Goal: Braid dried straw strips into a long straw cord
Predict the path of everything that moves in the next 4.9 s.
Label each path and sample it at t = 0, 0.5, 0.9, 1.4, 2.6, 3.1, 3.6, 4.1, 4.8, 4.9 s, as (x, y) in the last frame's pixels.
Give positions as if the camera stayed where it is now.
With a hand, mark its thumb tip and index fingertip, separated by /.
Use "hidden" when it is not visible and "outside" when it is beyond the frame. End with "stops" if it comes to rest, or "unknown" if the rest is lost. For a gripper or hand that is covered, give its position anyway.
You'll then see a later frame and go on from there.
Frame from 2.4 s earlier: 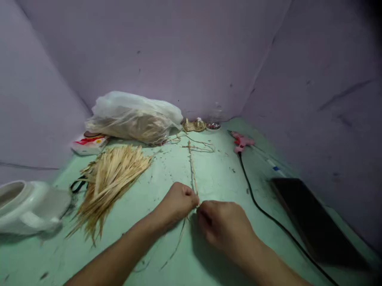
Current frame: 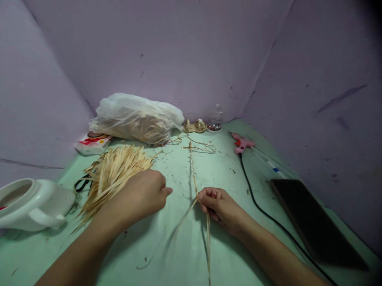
single dried straw strip: hidden hidden hidden hidden (119, 146) (184, 230) stops
left hand: (173, 192)/(162, 200) (149, 185)/(147, 190) (136, 166)/(133, 171) (128, 167)/(131, 169) (120, 145)/(122, 147) (191, 207)/(188, 213) (193, 213)/(191, 207) (200, 208)/(203, 203) (198, 203)/(195, 204) (198, 202)/(194, 205)

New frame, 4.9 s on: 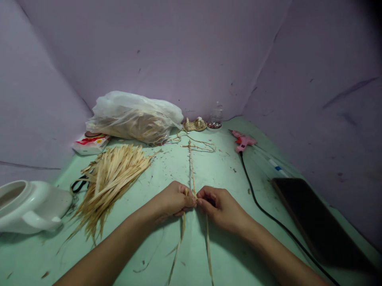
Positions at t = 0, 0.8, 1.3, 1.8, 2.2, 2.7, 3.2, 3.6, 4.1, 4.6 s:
single dried straw strip: (182, 234) (186, 235) (186, 239) (184, 239) (165, 225) (201, 240) (206, 235) (210, 243) (224, 242) (220, 244)
left hand: (197, 204)/(193, 206) (198, 205)/(195, 205) (198, 206)/(196, 208) (192, 207)/(192, 212) (184, 199)/(183, 206) (201, 201)/(199, 212) (192, 195)/(194, 198) (198, 216)/(199, 222) (198, 205)/(196, 204) (193, 213)/(192, 221)
right hand: (198, 201)/(198, 206) (205, 221)/(200, 221) (199, 196)/(198, 201) (196, 203)/(198, 205) (195, 202)/(198, 206) (195, 201)/(199, 204) (196, 201)/(199, 204) (197, 203)/(199, 205) (197, 202)/(200, 204) (198, 197)/(200, 202)

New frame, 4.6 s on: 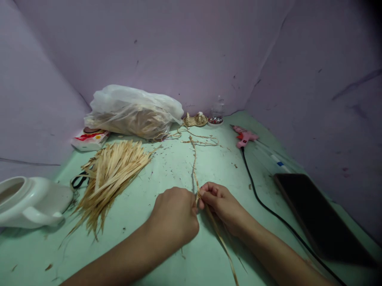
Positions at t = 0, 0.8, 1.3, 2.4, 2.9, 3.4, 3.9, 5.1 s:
left hand: (193, 208)/(193, 216) (197, 195)/(201, 197) (196, 194)/(197, 200) (204, 204)/(204, 204) (204, 201)/(203, 208) (203, 203)/(204, 208) (204, 201)/(204, 205) (218, 251)/(215, 248)
right hand: (198, 192)/(200, 197) (197, 194)/(201, 198) (198, 194)/(200, 198) (202, 195)/(207, 202) (204, 197)/(205, 203) (207, 211)/(207, 220) (221, 187)/(221, 197) (201, 200)/(206, 205)

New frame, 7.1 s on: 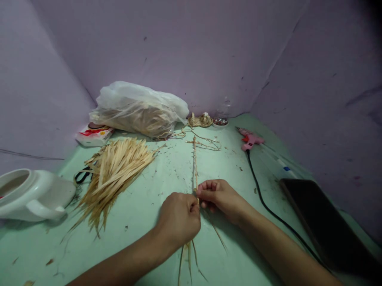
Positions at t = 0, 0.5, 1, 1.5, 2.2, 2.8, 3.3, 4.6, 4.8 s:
braided straw cord: (196, 172) (198, 177) (197, 177) (196, 177) (199, 177) (200, 179) (198, 177) (203, 169) (201, 169)
left hand: (193, 207)/(193, 218) (198, 208)/(197, 215) (196, 208)/(194, 220) (207, 255)/(207, 248) (202, 210)/(198, 219) (201, 213)/(198, 220) (198, 209)/(194, 218) (196, 205)/(200, 211) (195, 205)/(200, 211)
right hand: (193, 194)/(198, 195) (198, 206)/(200, 209) (201, 208)/(203, 210) (197, 206)/(200, 212) (201, 206)/(205, 211) (206, 224)/(206, 231) (217, 171)/(216, 170) (194, 138)/(194, 141) (192, 137)/(192, 138)

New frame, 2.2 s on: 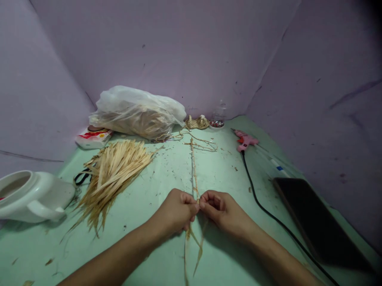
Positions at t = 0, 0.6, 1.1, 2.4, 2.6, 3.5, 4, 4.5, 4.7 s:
braided straw cord: (196, 176) (197, 179) (195, 176) (201, 169) (199, 170) (163, 154) (165, 153) (173, 155) (173, 158)
left hand: (199, 209)/(195, 216) (198, 211)/(195, 218) (196, 207)/(191, 215) (193, 204)/(198, 210) (193, 204)/(197, 210) (160, 162)/(158, 171) (162, 165)/(161, 174) (163, 171)/(162, 178) (161, 170)/(160, 176)
right hand: (198, 204)/(202, 210) (203, 221)/(203, 228) (213, 170)/(212, 170) (192, 139)/(192, 142) (190, 139)/(190, 140) (191, 138)/(186, 135) (168, 149)/(169, 155) (171, 149)/(173, 153) (173, 156)/(174, 158)

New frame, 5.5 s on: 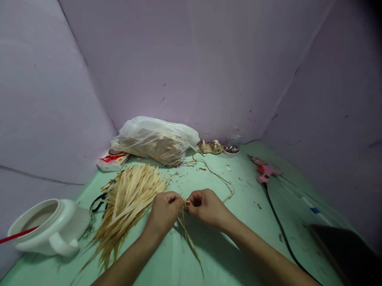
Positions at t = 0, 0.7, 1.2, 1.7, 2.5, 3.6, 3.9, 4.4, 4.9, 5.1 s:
braided straw cord: (184, 199) (183, 197) (193, 200) (205, 178) (206, 165) (207, 176) (207, 176) (208, 179) (206, 176) (207, 173)
left hand: (181, 201)/(184, 207) (184, 197)/(184, 202) (186, 206)/(186, 211) (202, 181)/(204, 185) unknown
right hand: (187, 209)/(189, 210) (187, 201)/(186, 203) (200, 199)/(199, 201) (208, 173)/(207, 176) (207, 163)/(206, 165) (212, 169)/(209, 171) (212, 169)/(209, 171) (213, 163)/(209, 163) (212, 164)/(211, 163) (211, 160)/(208, 160)

